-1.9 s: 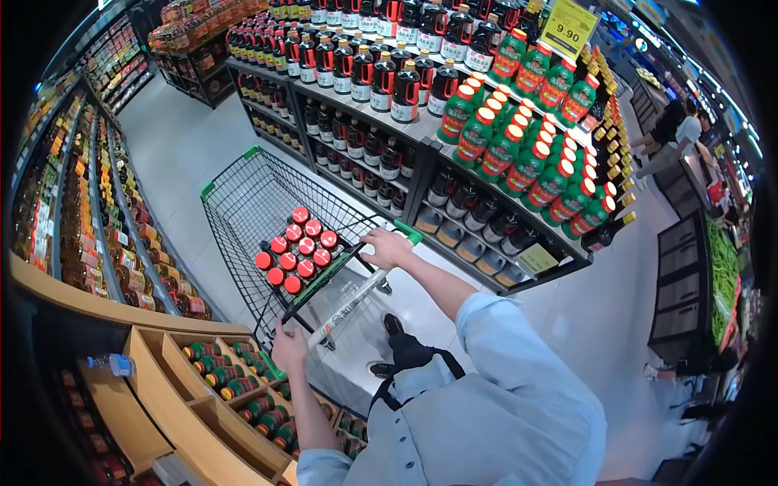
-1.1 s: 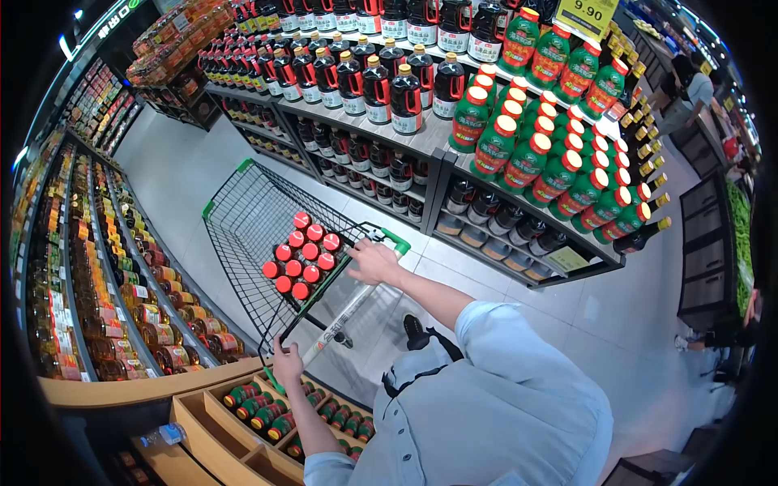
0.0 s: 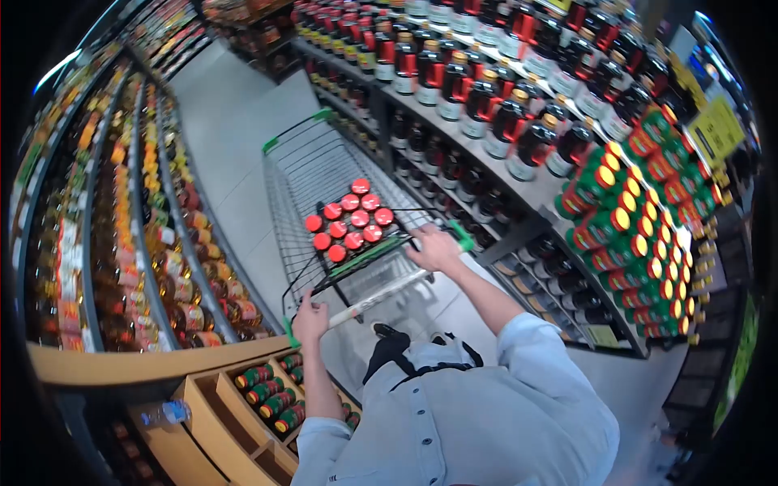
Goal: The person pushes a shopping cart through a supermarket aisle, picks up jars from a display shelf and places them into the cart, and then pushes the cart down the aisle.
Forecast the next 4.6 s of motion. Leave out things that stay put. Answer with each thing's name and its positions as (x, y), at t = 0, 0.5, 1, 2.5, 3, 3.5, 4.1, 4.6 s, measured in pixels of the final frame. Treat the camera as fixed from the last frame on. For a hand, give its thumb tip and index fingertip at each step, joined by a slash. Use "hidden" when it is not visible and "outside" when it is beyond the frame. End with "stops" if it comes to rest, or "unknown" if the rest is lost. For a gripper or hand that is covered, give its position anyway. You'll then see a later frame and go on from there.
wire shopping cart with green trim: (340, 209) (292, 203) (296, 182) (302, 124) (267, 118) (254, 107) (249, 88) (245, 77)
left hand: (325, 305)/(311, 289) (305, 279)/(290, 265) (295, 263)/(283, 249) (271, 204)/(261, 195) (255, 185)/(250, 179) (242, 161)/(239, 156) (237, 136)/(233, 133) (232, 117)/(230, 115)
right hand: (411, 250)/(416, 234) (386, 224)/(392, 211) (374, 209)/(380, 196) (340, 153)/(347, 143) (318, 137)/(324, 129) (299, 121)/(306, 114) (289, 100)/(295, 93) (282, 84)/(288, 79)

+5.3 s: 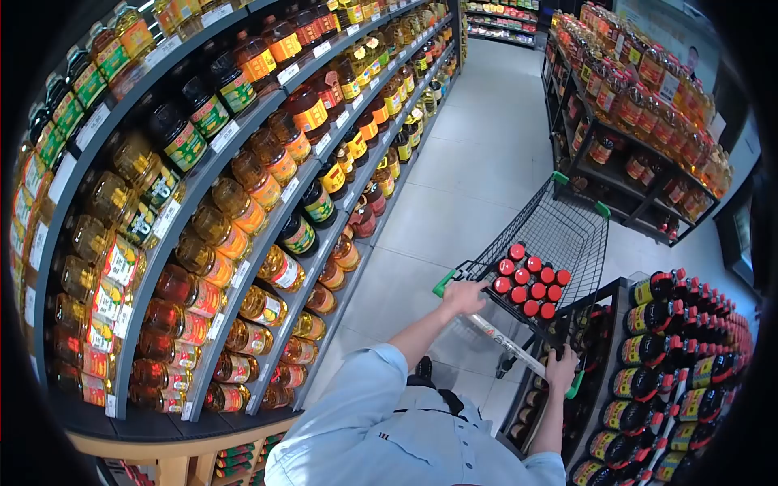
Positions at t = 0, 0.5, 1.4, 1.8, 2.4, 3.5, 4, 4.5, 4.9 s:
wire shopping cart with green trim: (537, 265) (549, 242) (590, 219) (608, 222) (618, 202) (651, 205) (667, 211) (681, 209) (688, 212)
left hand: (482, 302)/(486, 284) (490, 269)/(491, 251) (518, 206)/(516, 196) (534, 189)/(533, 182) (560, 171)/(560, 166) (603, 167)/(609, 168) (627, 170)/(631, 173) (649, 177)/(652, 179) (662, 185)/(664, 186)
right hand: (554, 352)/(567, 345) (553, 331)/(566, 328) (555, 282)/(572, 283) (565, 260)/(581, 266) (580, 237)/(594, 246) (618, 211)/(626, 224) (643, 215)/(649, 227) (663, 221)/(667, 232) (675, 226)/(678, 236)

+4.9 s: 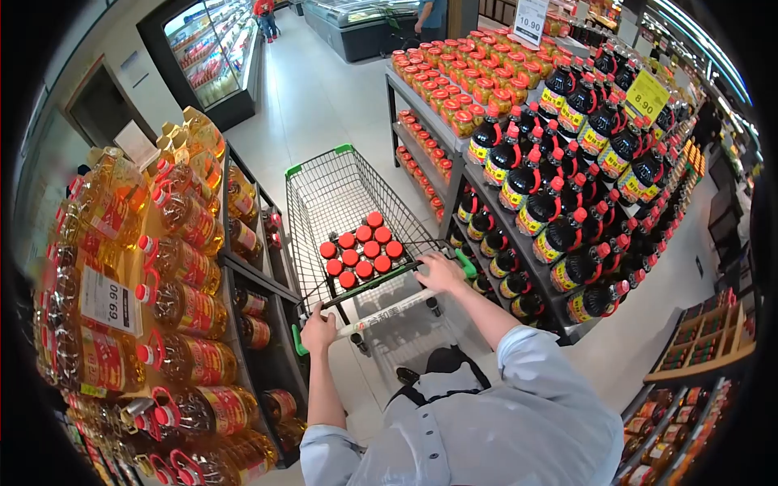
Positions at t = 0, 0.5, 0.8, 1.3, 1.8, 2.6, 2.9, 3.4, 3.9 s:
wire shopping cart with green trim: (353, 237) (346, 212) (340, 195) (333, 173) (328, 155) (326, 140) stops
left hand: (330, 315)/(319, 303) (314, 275)/(306, 265) (307, 252)/(300, 245) (296, 215)/(290, 211) (287, 187)/(283, 183) (271, 159)/(269, 161) (289, 154)/(286, 160) (322, 146)/(317, 154) (323, 147)/(318, 154)
right hand: (416, 274)/(419, 256) (396, 238)/(401, 223) (386, 218)/(393, 206) (366, 185)/(375, 177) (352, 163)/(361, 156) (334, 150)/(340, 150) (396, 123)/(407, 117) (456, 127)/(472, 111) (456, 123)/(468, 109)

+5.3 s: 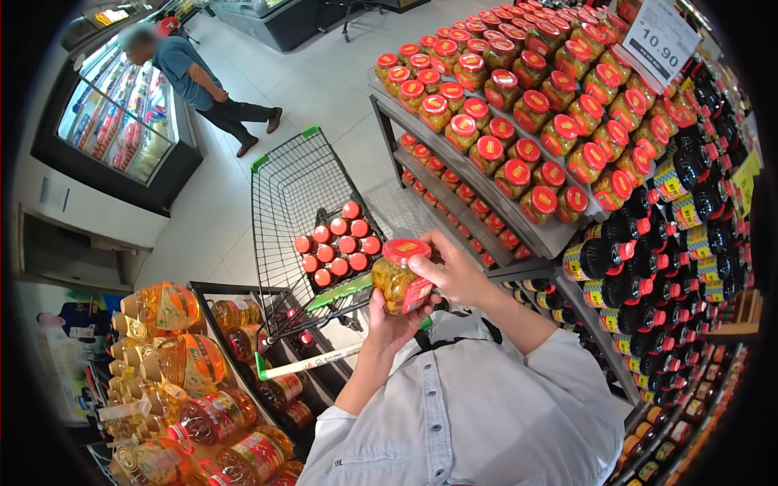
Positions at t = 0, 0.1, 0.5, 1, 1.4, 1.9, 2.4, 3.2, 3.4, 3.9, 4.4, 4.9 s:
red-lidded jar of pickled peppers: (402, 276) (402, 275) (396, 278) (384, 306) (369, 320) (325, 204) (325, 209) (329, 218) stops
left hand: (367, 289)/(415, 271) (370, 291)/(416, 270) (392, 308)/(397, 269) (413, 323)/(362, 291) (393, 335)/(342, 308) (366, 315)/(363, 326) (360, 338)/(350, 334) (357, 334)/(347, 329) (356, 331)/(349, 327) (377, 326)/(375, 332) stops
right hand: (411, 259)/(412, 251) (410, 260)/(413, 250) (414, 262)/(394, 246) (394, 299)/(384, 271) (369, 330)/(363, 295) (324, 213)/(322, 190) (330, 215)/(321, 203) (315, 227)/(314, 218) (321, 241)/(321, 234) (400, 312)/(403, 300) (502, 240)/(529, 225) (527, 213)/(555, 188)

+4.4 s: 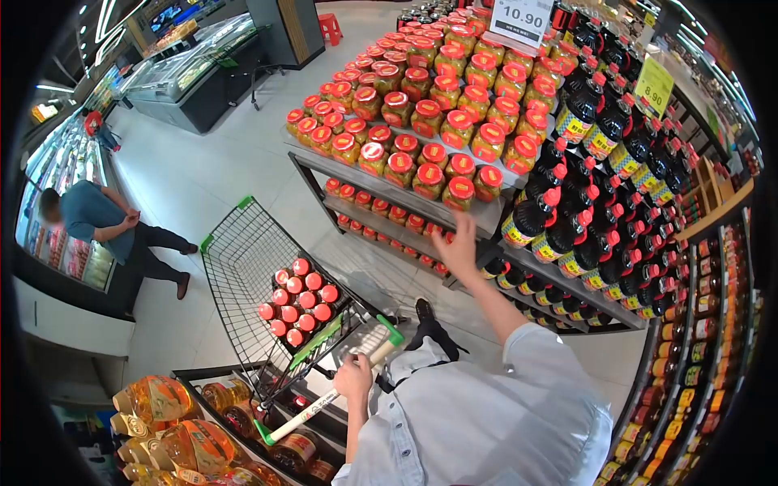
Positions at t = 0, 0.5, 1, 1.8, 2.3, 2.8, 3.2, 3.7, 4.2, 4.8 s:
wire shopping cart with green trim: (282, 294) (282, 293) (277, 298) (277, 298) (277, 298) (277, 298) (275, 295) (265, 291) (260, 292) (265, 285)
red-lidded jar of pickled peppers: (458, 193) (457, 192) (420, 233) (332, 319) (334, 327) (343, 325) (278, 266) (279, 256) (291, 259) (289, 257)
left hand: (360, 354)/(356, 359) (361, 352)/(357, 358) (371, 337)/(347, 323) (300, 336)/(344, 307) (370, 346)/(312, 314) (368, 336)/(316, 322) (354, 342)/(349, 347) (344, 347)/(344, 349) (347, 346)/(343, 349) (340, 345)/(342, 348)
right hand: (435, 234)/(453, 212) (452, 205)/(468, 174) (416, 234)/(431, 210) (323, 295)/(327, 287) (342, 323)/(302, 295) (344, 330)/(333, 304) (283, 273)/(273, 253) (283, 259)/(270, 253) (294, 260)/(286, 254) (288, 287)/(287, 281)

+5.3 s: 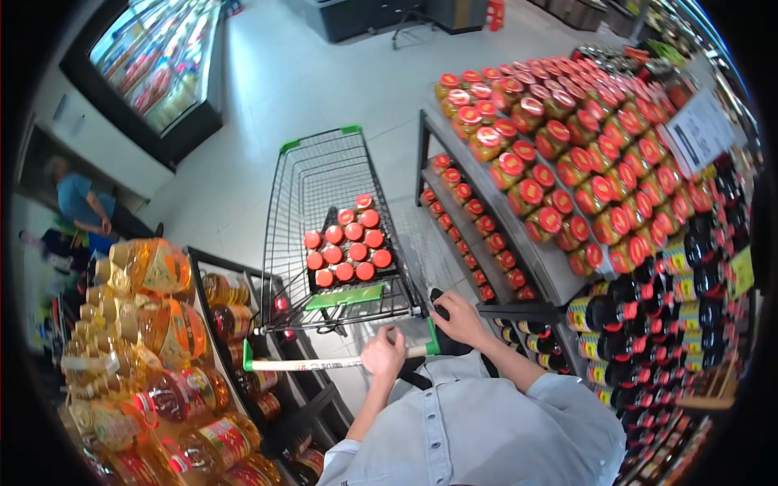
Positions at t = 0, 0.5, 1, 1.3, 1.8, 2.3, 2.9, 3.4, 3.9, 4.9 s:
wire shopping cart with green trim: (334, 237) (346, 244) (341, 239) (344, 235) (336, 245) (336, 245) (336, 245) (336, 245) (336, 245) (329, 222)
red-lidded jar of pickled peppers: (543, 224) (543, 224) (537, 218) (535, 221) (460, 290) (422, 316) (419, 319) (417, 329) (412, 332) (372, 226)
left hand: (397, 333)/(391, 333) (403, 333)/(395, 330) (402, 330)/(391, 330) (402, 330)/(393, 330) (450, 346)/(419, 308) (445, 350)/(396, 317) (378, 335)/(440, 323) (381, 336)/(430, 317) (426, 382)/(394, 324) (391, 324)/(388, 334)
right hand: (432, 316)/(435, 306) (516, 299)/(529, 289) (530, 228)/(560, 210) (532, 231)/(560, 214) (473, 304)/(481, 266) (435, 314)/(427, 290) (443, 315)/(428, 298) (435, 381)/(432, 323) (448, 365)/(429, 314) (366, 226)/(362, 202)

